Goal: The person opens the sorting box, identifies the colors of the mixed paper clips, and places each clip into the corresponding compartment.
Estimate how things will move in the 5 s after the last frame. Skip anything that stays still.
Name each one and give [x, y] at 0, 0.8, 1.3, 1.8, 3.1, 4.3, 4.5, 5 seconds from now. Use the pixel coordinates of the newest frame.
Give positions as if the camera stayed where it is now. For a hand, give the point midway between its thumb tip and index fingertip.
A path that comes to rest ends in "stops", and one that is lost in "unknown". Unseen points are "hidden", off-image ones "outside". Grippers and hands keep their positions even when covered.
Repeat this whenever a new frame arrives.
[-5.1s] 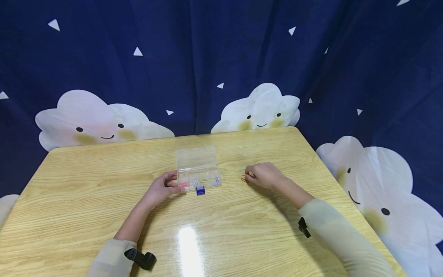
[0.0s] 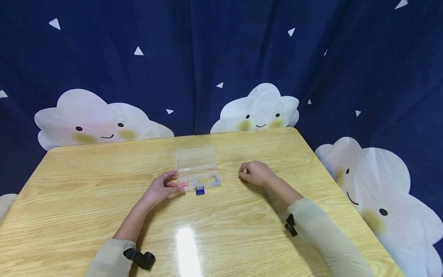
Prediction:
orange paper clip: hidden [243, 180] [243, 181] [243, 180] [236, 174] [221, 169] [219, 169] [214, 169]
right hand: [241, 174] [247, 180] [248, 182] [247, 181] [239, 175] [225, 170] [223, 170] [218, 169]

